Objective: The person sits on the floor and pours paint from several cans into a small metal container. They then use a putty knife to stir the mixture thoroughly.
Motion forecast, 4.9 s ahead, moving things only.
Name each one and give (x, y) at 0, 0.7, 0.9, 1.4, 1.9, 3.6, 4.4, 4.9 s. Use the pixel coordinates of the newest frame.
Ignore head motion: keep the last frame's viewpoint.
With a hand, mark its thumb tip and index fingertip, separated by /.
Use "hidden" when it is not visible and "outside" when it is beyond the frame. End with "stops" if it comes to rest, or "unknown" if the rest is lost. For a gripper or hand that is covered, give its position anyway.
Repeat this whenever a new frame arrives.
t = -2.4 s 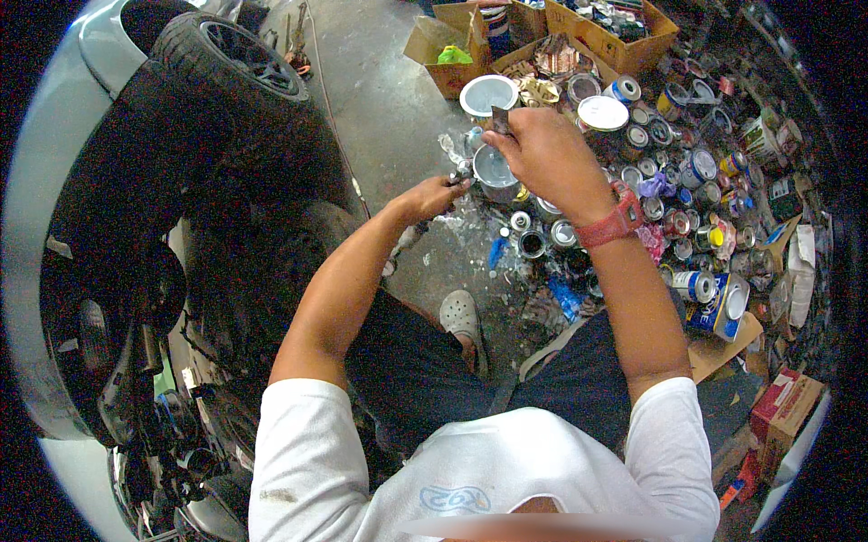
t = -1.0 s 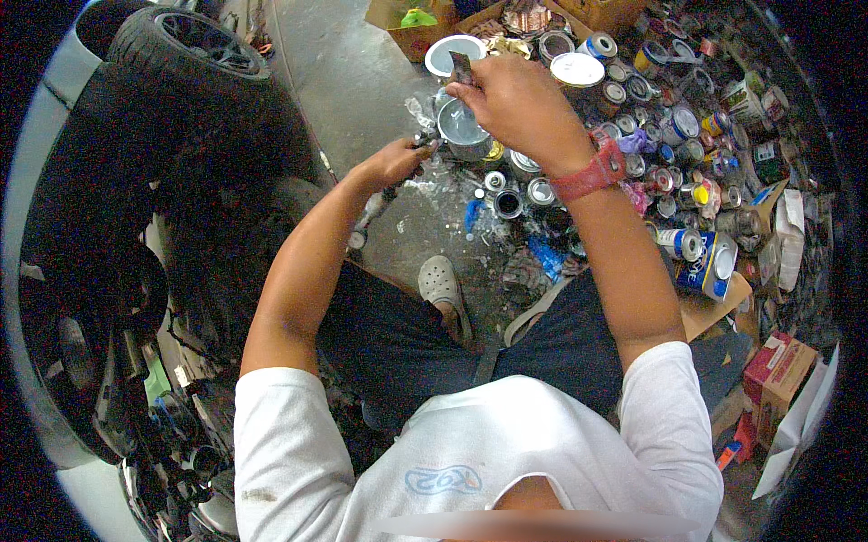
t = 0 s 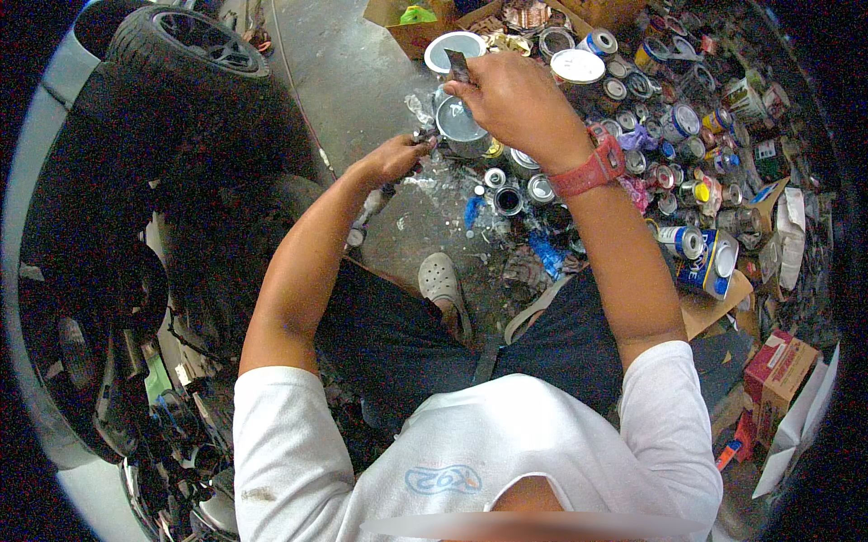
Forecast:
flat metal putty knife: (461, 79) (459, 82) (461, 80) (460, 80) (459, 81) (472, 64) (456, 78) (462, 77)
right hand: (445, 91)/(474, 86) (447, 92)/(478, 86) (447, 92)/(479, 85) (449, 96)/(475, 88) (448, 98)/(474, 89) (454, 69)/(490, 78) (446, 87)/(475, 85) (452, 89)/(479, 85)

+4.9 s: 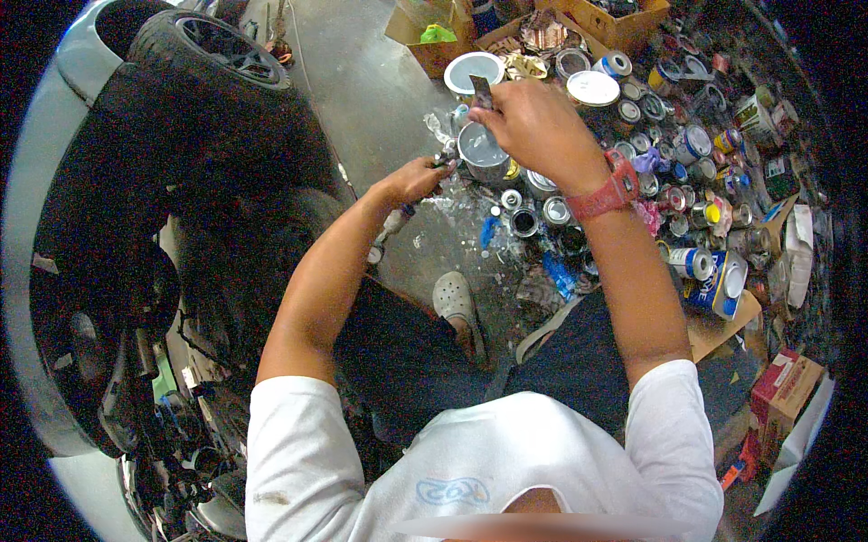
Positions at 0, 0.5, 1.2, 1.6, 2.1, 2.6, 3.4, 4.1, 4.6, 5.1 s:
flat metal putty knife: (484, 102) (480, 103) (481, 99) (486, 108) (480, 132) (474, 142) stops
right hand: (475, 113)/(500, 110) (473, 118)/(499, 113) (471, 114)/(498, 107) (478, 110)/(500, 101) (469, 119)/(494, 114) (462, 126)/(489, 123) stops

